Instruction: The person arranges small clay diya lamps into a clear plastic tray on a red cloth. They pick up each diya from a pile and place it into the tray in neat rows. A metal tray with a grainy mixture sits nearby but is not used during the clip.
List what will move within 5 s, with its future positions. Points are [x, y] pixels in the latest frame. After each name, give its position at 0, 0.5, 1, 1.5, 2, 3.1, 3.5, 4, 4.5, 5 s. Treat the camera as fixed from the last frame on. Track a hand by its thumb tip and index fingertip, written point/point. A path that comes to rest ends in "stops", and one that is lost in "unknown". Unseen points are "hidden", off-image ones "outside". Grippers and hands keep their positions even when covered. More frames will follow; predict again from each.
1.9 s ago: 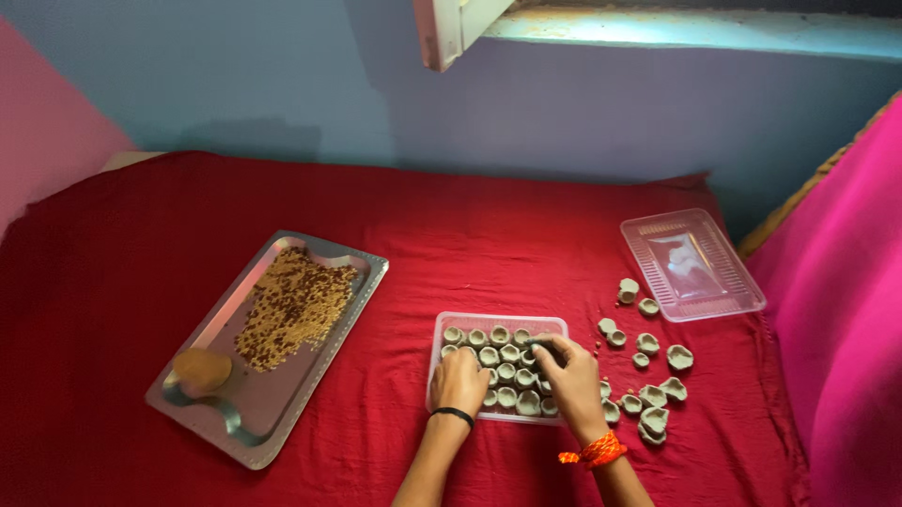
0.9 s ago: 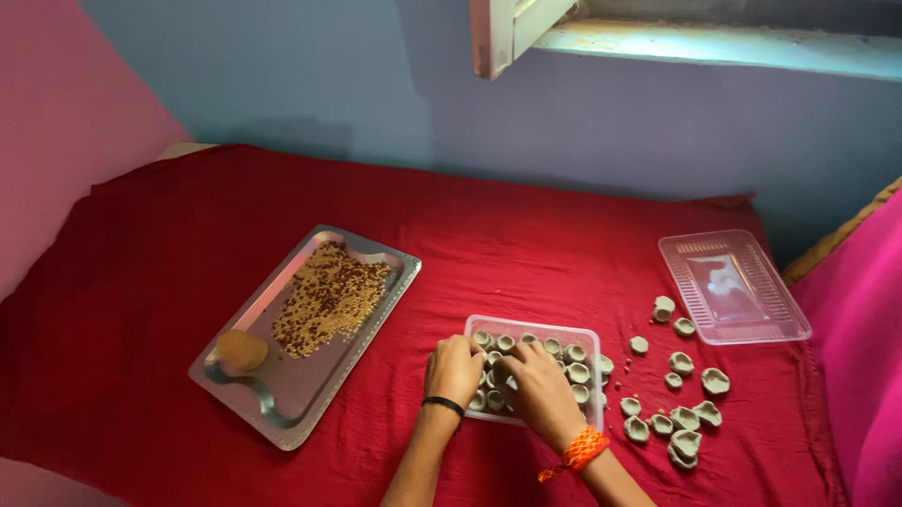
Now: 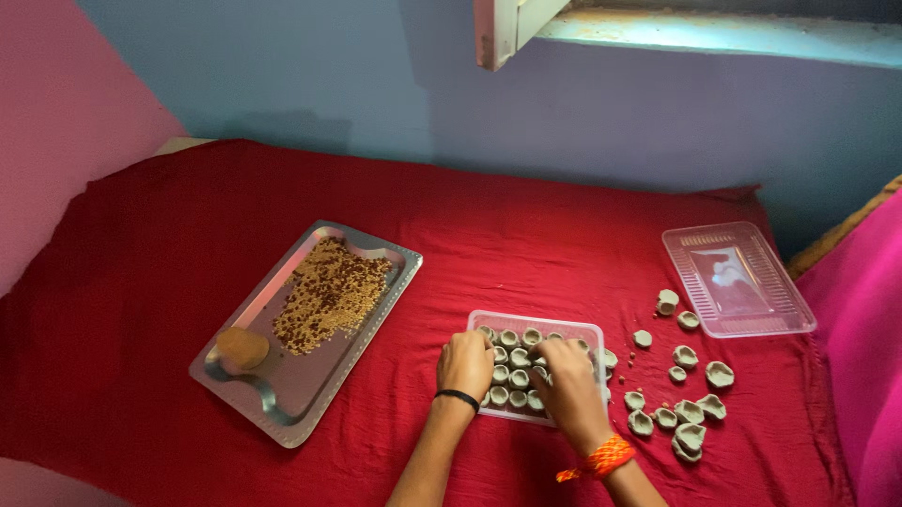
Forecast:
small grey clay diya: [643, 338] [643, 338] [582, 343] [526, 348] [482, 354] hidden hidden hidden hidden hidden
small grey clay diya: [678, 373] [678, 373] [678, 373] [678, 373] [678, 373] [678, 373] [682, 372] [643, 356] [635, 360] [535, 337]
small grey clay diya: [634, 400] [634, 400] [634, 400] [634, 400] [634, 400] [634, 400] [634, 400] [634, 400] [634, 400] [630, 378]
left hand: [494, 350]/[489, 349] [605, 330]/[603, 330] [658, 337]/[668, 333] [521, 344]/[533, 332] [471, 336]/[466, 324] [587, 351]/[593, 342] [676, 356]/[671, 356] [639, 346]/[629, 346] [636, 344]/[627, 342] [535, 329]/[532, 324]
right hand: [530, 372]/[535, 355] [704, 368]/[711, 359] [720, 374]/[727, 361] [569, 368]/[571, 343] [490, 381]/[490, 354] [656, 393]/[662, 381] [737, 386]/[742, 376] [655, 375]/[665, 348] [645, 401]/[658, 391] [638, 379]/[652, 380]

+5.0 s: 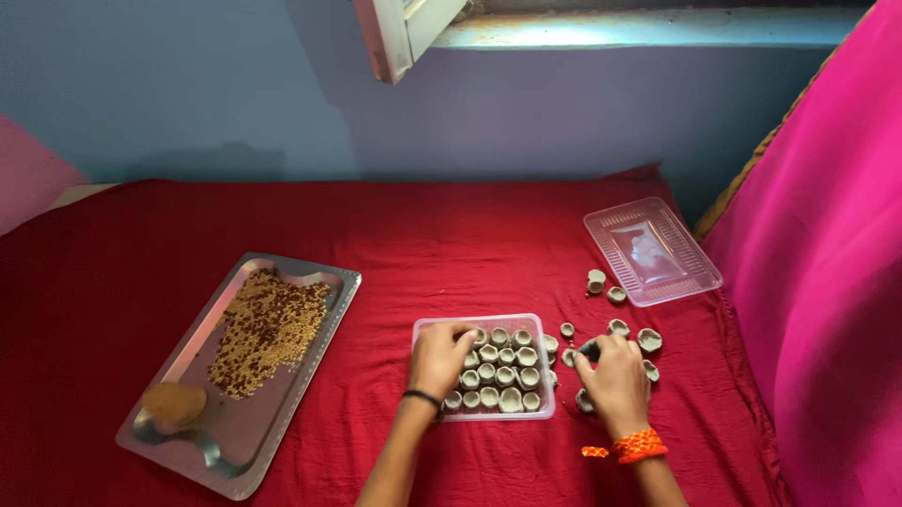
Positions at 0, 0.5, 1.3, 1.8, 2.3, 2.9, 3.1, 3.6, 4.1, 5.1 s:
small grey clay diya: [571, 358] [554, 346] [433, 380] hidden hidden hidden hidden hidden hidden hidden
left hand: [474, 329]/[472, 324] [430, 341]/[430, 337] [423, 378]/[419, 370] [397, 345]/[395, 345] [397, 336]/[397, 336] [440, 346]/[440, 342] [525, 361]/[525, 350] [553, 369]/[564, 349] [483, 330]/[487, 317] [412, 340]/[418, 327]
right hand: [577, 358]/[590, 356] [562, 356]/[562, 346] [429, 393]/[428, 366] [434, 402]/[404, 362] [441, 400]/[402, 367] [528, 366]/[523, 335] [613, 372]/[616, 348] [603, 389]/[605, 352] [572, 362]/[582, 345] [456, 391]/[458, 374]

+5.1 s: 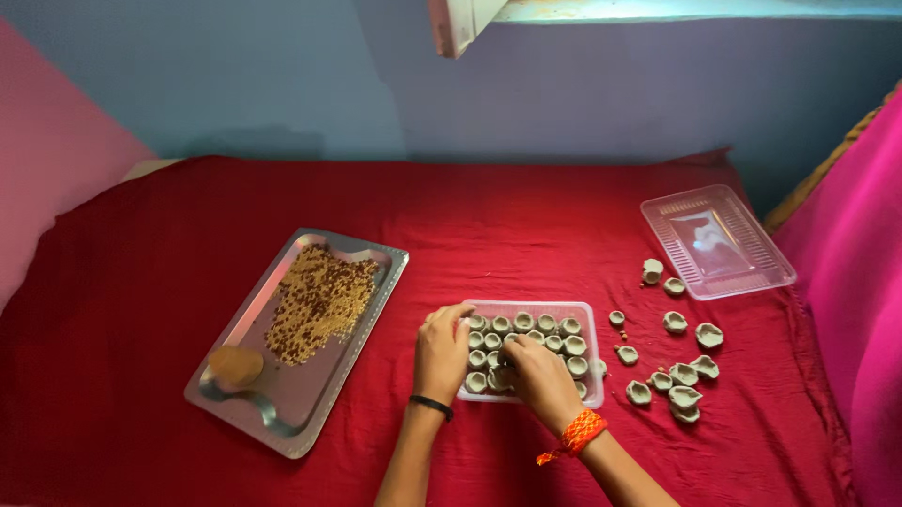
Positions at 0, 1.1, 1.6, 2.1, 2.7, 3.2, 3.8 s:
wide grey clay diya: [709, 335] [709, 335] [715, 332] [672, 314] [644, 327] hidden hidden
left hand: [465, 320]/[470, 307] [525, 331]/[534, 322] [497, 325]/[505, 315] [484, 330]/[491, 320] [440, 332]/[445, 321] [504, 355]/[508, 346] [487, 347]/[491, 339]
right hand: [505, 373]/[508, 356] [715, 338]/[727, 328] [722, 333]/[736, 325] [672, 315]/[684, 302] [647, 323]/[662, 316] [540, 361]/[553, 354] [519, 373]/[532, 363]

